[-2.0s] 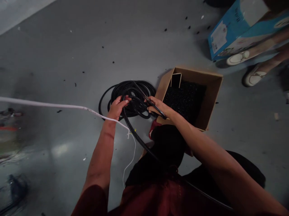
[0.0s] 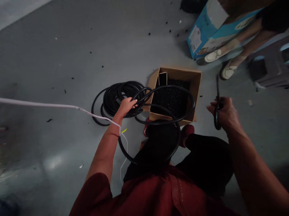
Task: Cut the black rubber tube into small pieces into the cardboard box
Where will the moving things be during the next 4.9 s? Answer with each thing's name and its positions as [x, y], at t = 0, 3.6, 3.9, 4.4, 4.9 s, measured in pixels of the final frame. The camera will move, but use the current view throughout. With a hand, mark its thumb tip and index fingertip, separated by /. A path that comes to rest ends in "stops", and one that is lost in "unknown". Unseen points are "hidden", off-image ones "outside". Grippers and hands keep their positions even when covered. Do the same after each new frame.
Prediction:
coiled black rubber tube: [126, 100] [126, 103] [123, 102] [123, 105] [125, 109]
large black scissors: [218, 102] hidden [249, 136] [222, 121] [216, 128]
left hand: [137, 100]/[136, 103] [122, 108]/[121, 106] unknown

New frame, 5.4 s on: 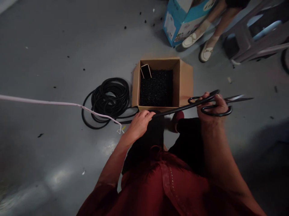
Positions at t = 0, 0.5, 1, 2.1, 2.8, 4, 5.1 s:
coiled black rubber tube: [111, 103] [111, 100] [112, 100] [115, 99] [121, 97] [125, 89] [130, 88]
large black scissors: [219, 102] [235, 104] [250, 105] [221, 82] [209, 72] [184, 82] [179, 85]
left hand: [149, 119]/[155, 114] [117, 106]/[119, 103] [121, 107]/[123, 103] [131, 97]/[131, 97] [177, 90]/[179, 84] [168, 73]/[168, 72] [168, 78]/[169, 76]

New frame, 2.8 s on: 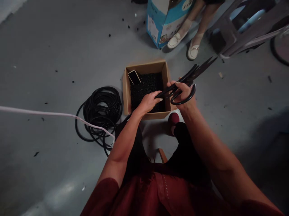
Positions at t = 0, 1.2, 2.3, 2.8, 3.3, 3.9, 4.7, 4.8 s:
coiled black rubber tube: [102, 115] [106, 106] [111, 104] [112, 103] [111, 104] [110, 105] stops
large black scissors: [190, 80] [168, 91] [163, 94] [163, 95] [162, 96] [161, 98] [160, 100] [163, 96]
left hand: [161, 99]/[163, 92] [149, 83]/[151, 81] [150, 88]/[153, 85] [152, 90]/[156, 90] [152, 90]/[154, 89] [150, 90]/[152, 93] [148, 92]/[149, 96] [149, 92]/[150, 94]
right hand: [176, 82]/[179, 81] [162, 95]/[163, 91] [159, 98]/[158, 95] [158, 98]/[158, 97] [158, 98]/[159, 99] [157, 99]/[159, 101] [156, 101]/[160, 103] [158, 98]/[162, 100]

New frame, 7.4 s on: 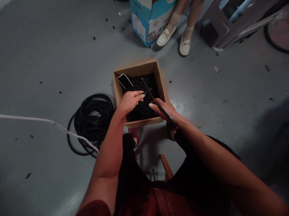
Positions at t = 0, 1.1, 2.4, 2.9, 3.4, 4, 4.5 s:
large black scissors: [156, 102] [154, 104] [151, 114] [169, 89] [173, 87] [166, 92] [155, 100]
left hand: [144, 95]/[145, 93] [142, 97]/[144, 101] [138, 106]/[136, 110] [148, 100]/[152, 95] [153, 104]/[155, 99] [141, 95]/[145, 93] [136, 90]/[138, 89]
right hand: [149, 105]/[151, 106] [148, 107]/[153, 110] [146, 116]/[150, 118] [160, 91]/[162, 93] [162, 93]/[166, 89] [157, 94]/[160, 95] [149, 104]/[149, 103]

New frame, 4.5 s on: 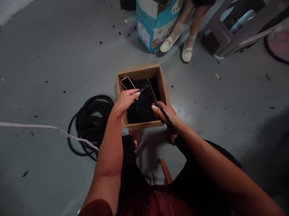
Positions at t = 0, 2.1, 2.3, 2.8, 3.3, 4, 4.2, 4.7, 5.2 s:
large black scissors: [157, 103] [157, 107] [156, 109] [161, 103] [173, 95] [163, 100] [158, 102] [157, 105] [157, 105]
left hand: [140, 93]/[141, 91] [144, 99]/[142, 106] [143, 101]/[142, 107] [143, 101]/[144, 105] [154, 106]/[158, 107] [143, 96]/[146, 94] [142, 95]/[145, 95] [143, 97]/[147, 96] [145, 98]/[149, 96]
right hand: [152, 107]/[152, 106] [151, 109]/[154, 113] [150, 110]/[154, 114] [154, 105]/[156, 107] [163, 99]/[167, 95] [157, 101]/[157, 104] [153, 106]/[153, 105] [151, 110]/[151, 106] [151, 109]/[150, 106]

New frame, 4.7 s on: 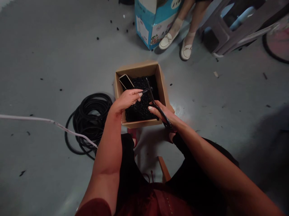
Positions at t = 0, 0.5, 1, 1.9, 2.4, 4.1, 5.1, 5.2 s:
large black scissors: [155, 103] [155, 103] [155, 103] [157, 102] hidden [155, 103] [153, 108] [153, 109]
left hand: [141, 95]/[145, 93] [143, 96]/[147, 94] [144, 97]/[147, 97] [143, 99]/[145, 100] [138, 100]/[137, 105] [144, 96]/[147, 98] [143, 99]/[140, 105] [142, 100]/[140, 106]

